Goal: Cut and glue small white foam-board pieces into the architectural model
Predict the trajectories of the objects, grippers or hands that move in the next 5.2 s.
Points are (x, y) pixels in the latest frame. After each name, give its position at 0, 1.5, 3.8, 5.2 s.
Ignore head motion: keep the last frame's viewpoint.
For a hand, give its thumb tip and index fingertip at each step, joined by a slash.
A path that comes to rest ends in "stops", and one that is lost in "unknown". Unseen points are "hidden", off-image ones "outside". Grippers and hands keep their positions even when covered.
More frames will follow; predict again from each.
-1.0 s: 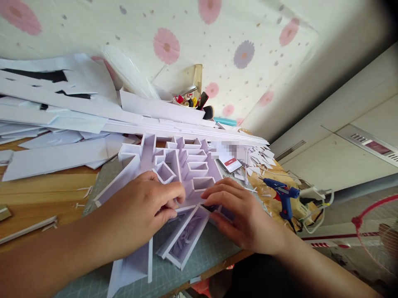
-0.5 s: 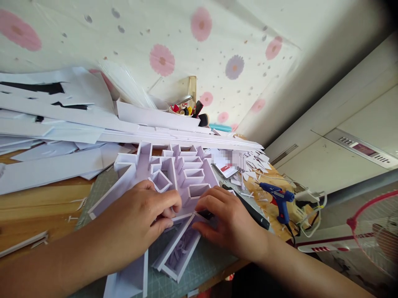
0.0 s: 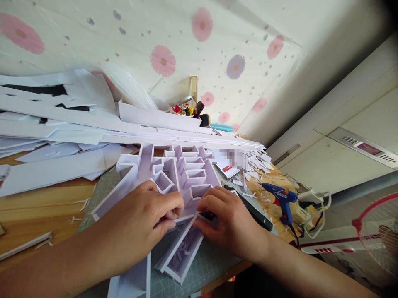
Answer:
left hand: (167, 220)/(169, 224) (176, 215)/(178, 217) unknown
right hand: (195, 219)/(199, 216) (201, 221)/(199, 221) (243, 213)/(233, 205) (233, 196)/(226, 200)

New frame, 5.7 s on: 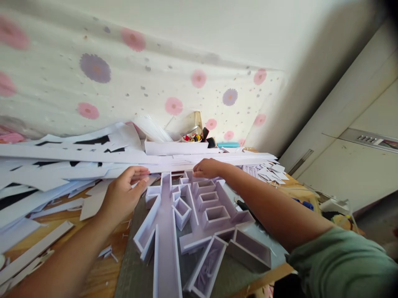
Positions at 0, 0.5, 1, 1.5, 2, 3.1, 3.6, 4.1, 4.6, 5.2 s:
long white foam-board strip: (72, 154) (72, 154) (72, 154) (72, 154) (72, 154) (72, 154) (72, 154) (72, 154) (75, 157) (132, 126)
foam-board piece with handwriting: hidden hidden (183, 204) (186, 204) (195, 159) hidden hidden hidden hidden hidden
left hand: (149, 177)/(147, 173) (154, 178)/(150, 168) (176, 198)/(166, 173) (167, 189)/(167, 180) (150, 179)/(151, 175) (179, 236)/(189, 201) (168, 226)/(160, 185) (150, 234)/(149, 208) (140, 213)/(137, 197) (149, 189)/(136, 170)

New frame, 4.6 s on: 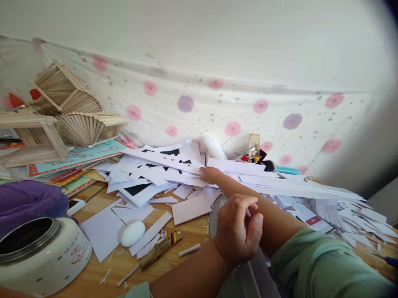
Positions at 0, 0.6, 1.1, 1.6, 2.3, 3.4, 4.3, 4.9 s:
long white foam-board strip: (165, 161) (227, 145) (271, 152) (229, 203) (210, 205) (255, 185) (239, 215) (236, 215)
black utility knife: (355, 260) (355, 260) (355, 260) (355, 260) (355, 260) hidden (359, 265) (390, 285)
left hand: (257, 217)/(259, 203) (247, 198)/(237, 180) (327, 190)/(262, 154) (265, 185)/(231, 162) (235, 176)/(226, 168) (285, 202)/(283, 190) (282, 231)/(306, 206) (284, 227)/(299, 209)
right hand: (199, 177)/(200, 172) (271, 174)/(273, 185) (348, 245)/(328, 236) outside/(380, 263) (387, 290)/(357, 266) (355, 222)/(350, 230) (369, 280)/(346, 251) (356, 264)/(324, 231)

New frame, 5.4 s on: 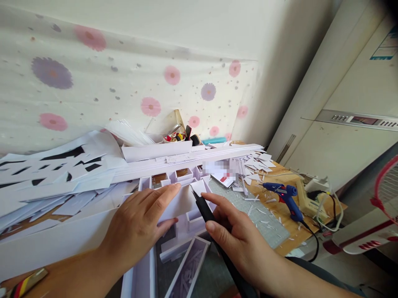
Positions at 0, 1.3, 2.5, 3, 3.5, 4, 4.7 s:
long white foam-board strip: (84, 232) (82, 218) (87, 223) (76, 217) (97, 214) stops
small white foam-board rectangle: hidden hidden (205, 195) (206, 195) (182, 207) (175, 215) (165, 241)
black utility knife: (218, 234) (247, 199) (261, 218) stops
left hand: (174, 209)/(178, 187) (160, 195)/(161, 173) (172, 211)/(170, 182) (172, 190)/(170, 169) (171, 207)/(170, 192) (169, 212)/(173, 198) (167, 225)/(176, 211)
right hand: (204, 225)/(198, 198) (248, 210)/(241, 194) (204, 183)/(202, 184) (201, 196)/(197, 186) (184, 213)/(187, 202) (184, 210)/(175, 206) (173, 247)/(173, 253)

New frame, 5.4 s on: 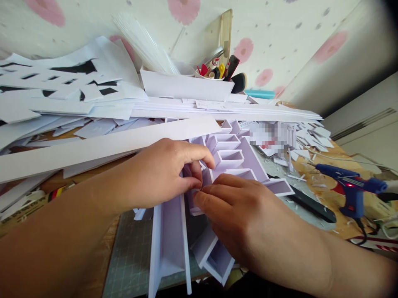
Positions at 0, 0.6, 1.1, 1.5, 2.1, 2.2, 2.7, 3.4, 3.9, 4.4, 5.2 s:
small white foam-board rectangle: (195, 199) hidden hidden hidden (192, 201) (192, 200) (206, 188) (240, 158) (249, 183) (245, 171) (234, 176)
left hand: (192, 178)/(213, 176) (191, 182)/(205, 184) (191, 180)/(204, 182) (197, 181)/(204, 183) (196, 183)/(205, 185) (195, 184)/(205, 186) (195, 184)/(205, 187) (240, 177)/(216, 132) unknown
right hand: (205, 213)/(204, 222) (195, 202)/(197, 215) (190, 202)/(193, 209) (203, 217)/(199, 217) (202, 217)/(191, 218) (203, 216)/(190, 217) (205, 215)/(192, 224) unknown

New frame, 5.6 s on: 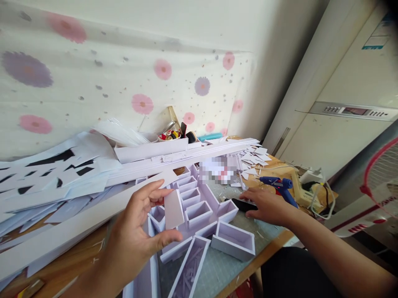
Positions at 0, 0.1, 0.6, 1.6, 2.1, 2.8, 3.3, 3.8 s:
small white foam-board rectangle: (173, 209) (173, 209) (178, 215) (168, 214) (173, 224) (173, 233) (173, 217) (178, 213)
black utility knife: (248, 207) (246, 206) (223, 218) (202, 221) (203, 224) (205, 213) (214, 191) (207, 206)
left hand: (176, 229)/(158, 183) (177, 231)/(158, 183) (179, 241)/(162, 189) (172, 235)/(149, 199) (172, 254)/(151, 207) (168, 265)/(145, 216) (176, 244)/(148, 213) (169, 236)/(151, 205)
right hand: (249, 210)/(239, 202) (249, 208)/(239, 202) (203, 236)/(188, 209) (188, 247)/(190, 229) (194, 247)/(195, 227) (197, 234)/(201, 220) (200, 204)/(210, 203) (190, 227)/(198, 223)

